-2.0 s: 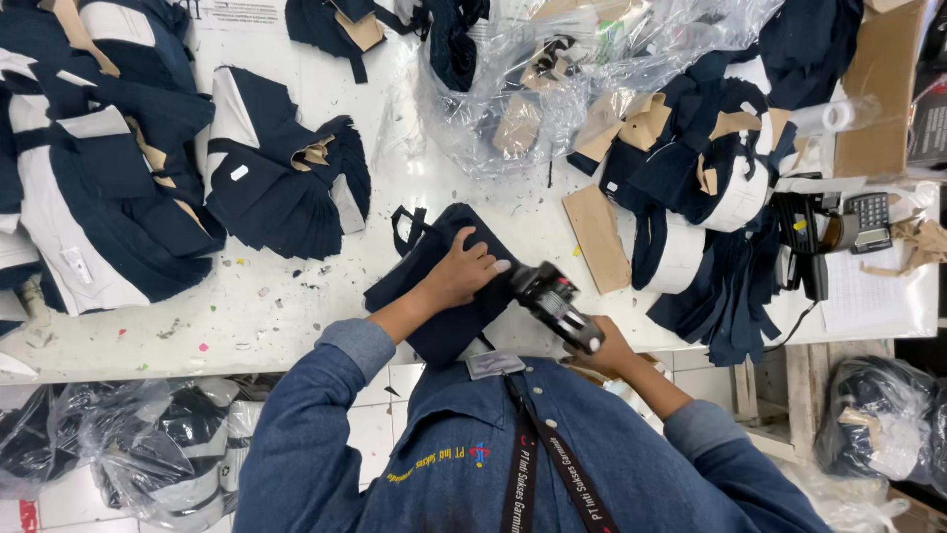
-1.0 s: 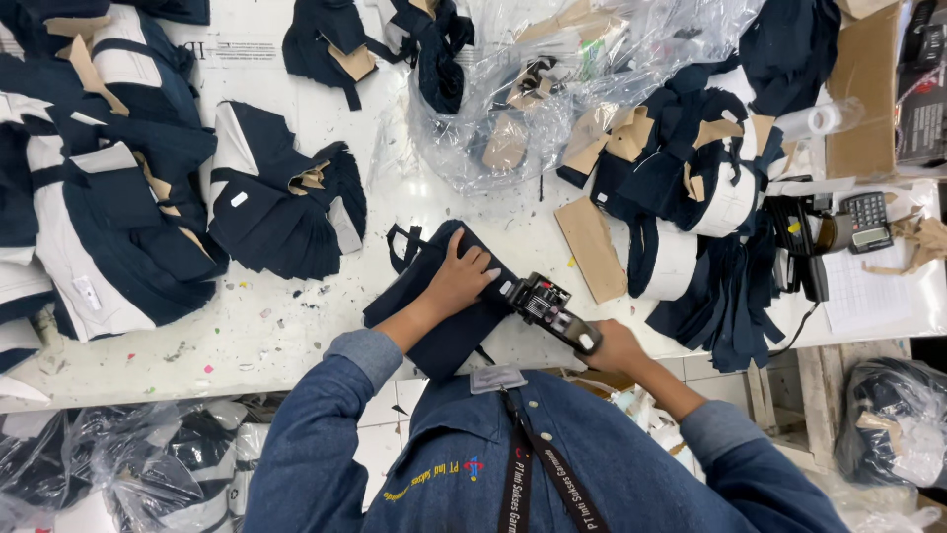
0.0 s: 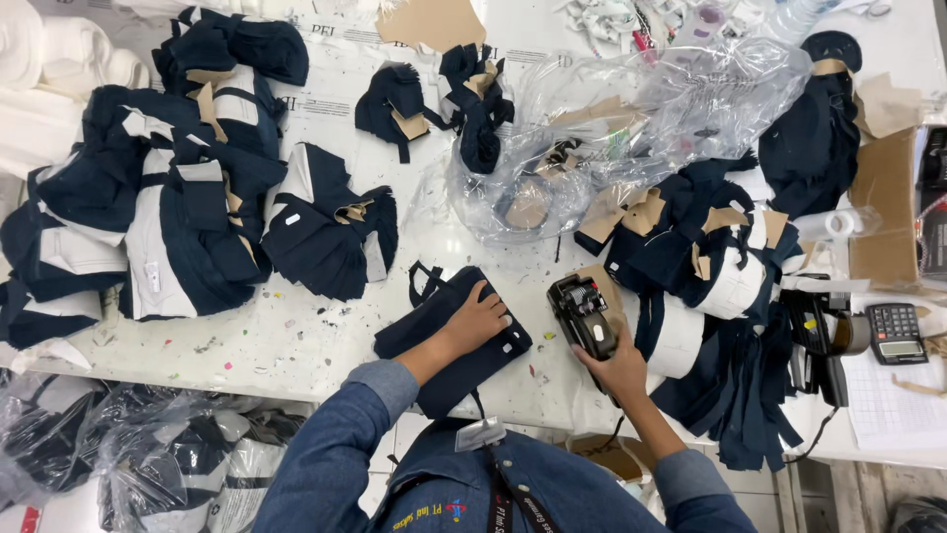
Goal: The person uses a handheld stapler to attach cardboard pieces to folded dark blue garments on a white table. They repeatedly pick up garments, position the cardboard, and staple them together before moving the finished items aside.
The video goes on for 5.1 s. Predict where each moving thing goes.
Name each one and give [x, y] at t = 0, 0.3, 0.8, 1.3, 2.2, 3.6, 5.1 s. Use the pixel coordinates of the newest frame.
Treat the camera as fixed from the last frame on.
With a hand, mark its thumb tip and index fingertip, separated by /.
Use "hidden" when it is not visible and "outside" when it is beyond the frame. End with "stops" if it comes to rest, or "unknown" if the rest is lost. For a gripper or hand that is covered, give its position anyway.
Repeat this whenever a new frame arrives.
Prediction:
black handheld label gun: [584, 320] [581, 323] [579, 337] [579, 337] [584, 331] [550, 385] [555, 374]
left hand: [488, 328]/[502, 329] [490, 324]/[497, 328] [488, 330]/[481, 336] [449, 385]/[450, 358] [480, 337]/[478, 330] [487, 318]/[482, 331] [482, 319]/[475, 337]
right hand: [576, 357]/[616, 326] [591, 346]/[605, 346] [491, 381]/[518, 324] [435, 353]/[439, 332] [587, 370]/[608, 377] [552, 420]/[563, 418] [572, 419]/[585, 411]

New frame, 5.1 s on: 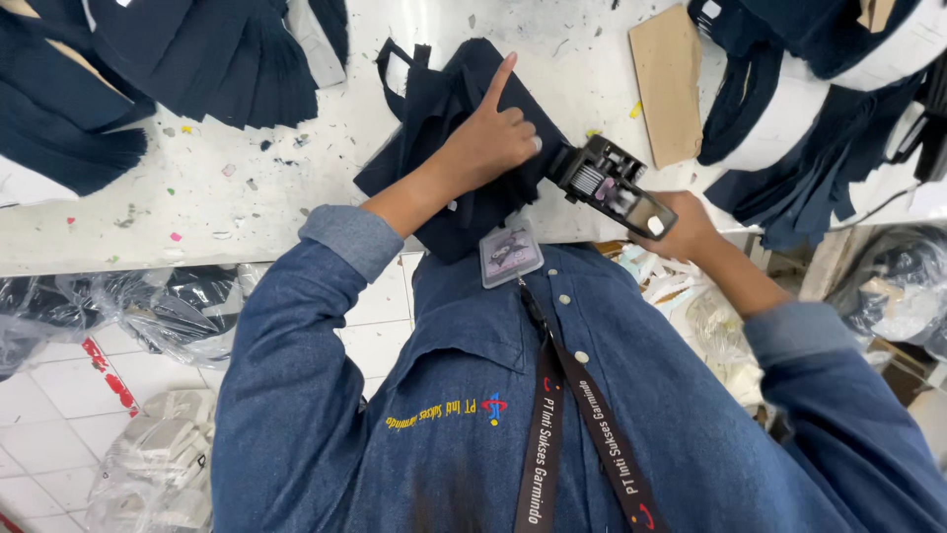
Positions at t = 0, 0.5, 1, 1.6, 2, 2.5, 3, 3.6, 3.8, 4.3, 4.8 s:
black handheld label gun: [610, 184] [618, 180] [663, 116] stops
stack of navy fabric pieces: [459, 151] [458, 155] [469, 196] [474, 188] [477, 185] [475, 188] [467, 173] [475, 173] [472, 178] [460, 183] [460, 183]
left hand: [516, 127]/[508, 159] [527, 126]/[515, 152] [529, 163]/[522, 168] [498, 216]/[458, 163] [436, 190]/[421, 197] [454, 173]/[438, 150] [493, 113]/[495, 123] [404, 88]/[391, 96] [395, 143]/[402, 167] [481, 115]/[493, 109] [571, 152]/[610, 122]
right hand: [633, 241]/[650, 230] [643, 242]/[658, 231] [651, 185]/[678, 196] [577, 132]/[540, 140] [552, 124]/[553, 102] [532, 109]/[523, 130] [526, 98]/[532, 99] [532, 150]/[524, 125] [501, 170]/[510, 122] [549, 193]/[559, 219] [561, 273]/[569, 275]

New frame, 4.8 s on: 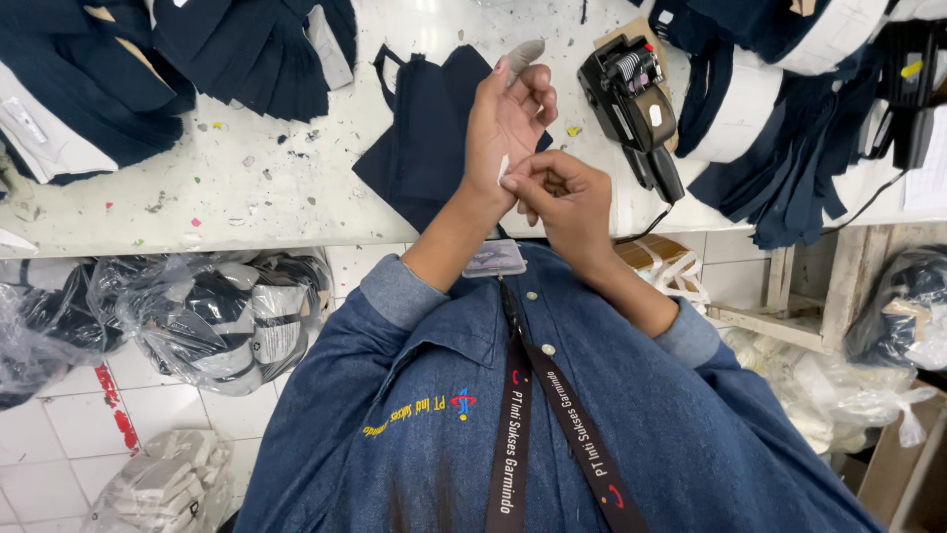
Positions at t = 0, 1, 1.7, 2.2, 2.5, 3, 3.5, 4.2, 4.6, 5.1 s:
black handheld label gun: [632, 107] [590, 165] [605, 106] [611, 120] [602, 126] [578, 194] [572, 176] [581, 156] [586, 162] [574, 146]
stack of navy fabric pieces: [436, 141] [452, 102] [469, 100] [465, 117] [458, 112] [448, 110] [437, 115] [415, 123] [420, 160] [432, 144]
left hand: [507, 76]/[542, 59] [493, 136]/[479, 137] [434, 66]/[447, 54] [464, 98]/[447, 76] [514, 100]/[506, 108] [489, 107]/[488, 127] [486, 122]/[513, 108] [506, 91]/[489, 105] [493, 132]/[493, 137] [501, 135]/[527, 100]
right hand: [508, 186]/[516, 190] [604, 225]/[609, 218] [613, 138]/[621, 93] [610, 183]/[648, 143] [601, 188]/[624, 190] [597, 243]/[617, 241] [588, 228]/[602, 223] [604, 212]/[625, 205] [612, 217]/[623, 206] [602, 204]/[615, 198]

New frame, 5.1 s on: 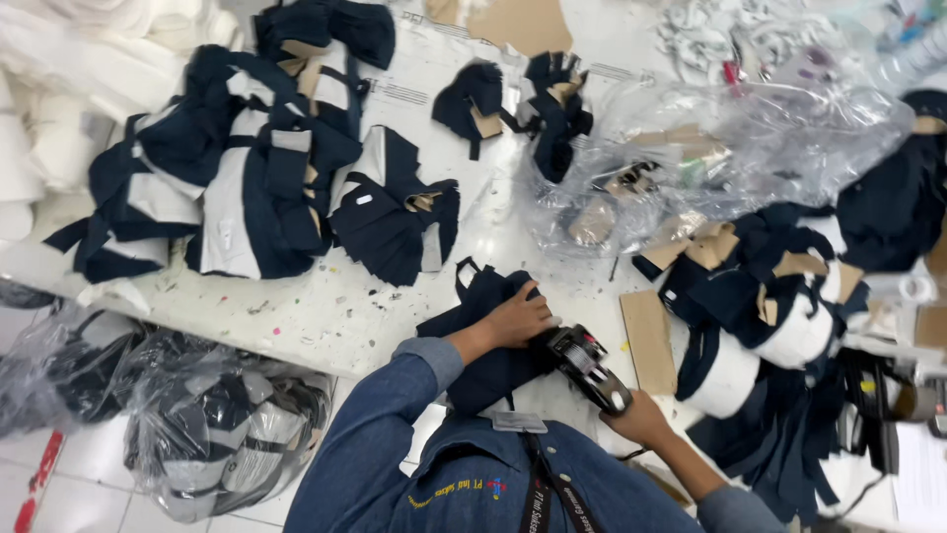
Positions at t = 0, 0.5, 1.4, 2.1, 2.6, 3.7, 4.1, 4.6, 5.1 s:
black handheld label gun: [589, 369] [604, 383] [598, 387] [586, 390] [578, 384] [585, 389] [592, 387] [590, 393] [581, 384]
left hand: [535, 345]/[560, 326] [528, 331]/[529, 338] [528, 340]/[539, 336] [532, 335]/[529, 335] [533, 320]/[525, 329] [535, 317]/[530, 324] [523, 325]/[529, 334] [538, 319]/[529, 328] [527, 320]/[518, 327]
right hand: [605, 424]/[618, 423] [620, 441]/[635, 437] [615, 441]/[634, 441] [611, 441]/[620, 436] [597, 428]/[603, 420] [607, 437]/[618, 430] [601, 426]/[616, 424] [616, 442]/[623, 430] [605, 429]/[608, 423]

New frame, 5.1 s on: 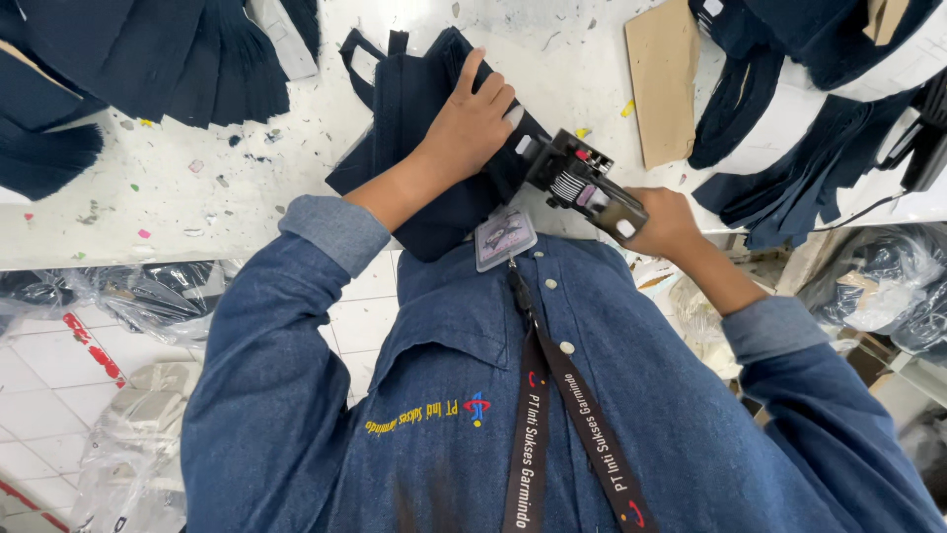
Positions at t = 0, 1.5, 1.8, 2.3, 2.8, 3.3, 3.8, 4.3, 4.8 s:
left hand: [498, 122]/[487, 139] [506, 115]/[494, 145] [511, 119]/[503, 135] [495, 115]/[499, 121] [491, 118]/[499, 126] [488, 121]/[486, 144] [501, 116]/[493, 143] [504, 121]/[497, 130] [497, 109]/[489, 138]
right hand: [618, 239]/[622, 229] [622, 243]/[628, 225] [622, 237]/[630, 225] [622, 235]/[624, 218] [598, 224]/[604, 208] [614, 229]/[626, 222] [627, 232]/[634, 218] [620, 227]/[613, 217] [633, 242]/[651, 236]

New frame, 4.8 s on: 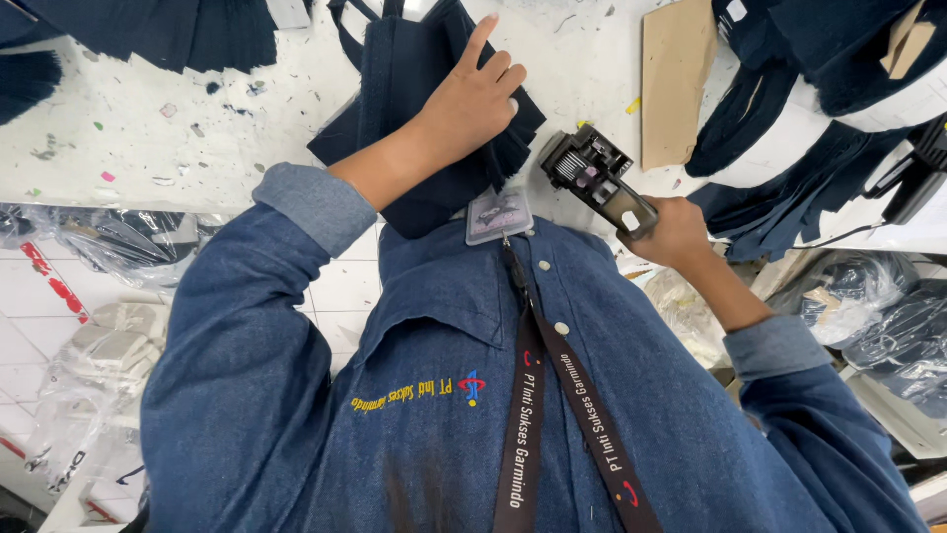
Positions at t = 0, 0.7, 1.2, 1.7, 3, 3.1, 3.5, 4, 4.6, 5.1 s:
black handheld label gun: [596, 179] [582, 174] [600, 166] [584, 170] [601, 163] [588, 157] [577, 145] [570, 142] [605, 161] [588, 144]
left hand: [502, 88]/[491, 118] [491, 124]/[491, 114] [485, 100]/[484, 121] [493, 95]/[526, 98] [499, 99]/[488, 121] [484, 85]/[482, 120] [481, 101]/[489, 117] [491, 115]/[520, 80] [501, 96]/[501, 110] [492, 84]/[487, 117]
right hand: [624, 240]/[643, 236] [609, 225]/[623, 214] [620, 231]/[634, 226] [628, 227]/[622, 209] [639, 227]/[647, 205] [616, 217]/[622, 200] [605, 207]/[603, 187] [613, 199]/[609, 184] [636, 223]/[649, 209] [616, 207]/[625, 194]

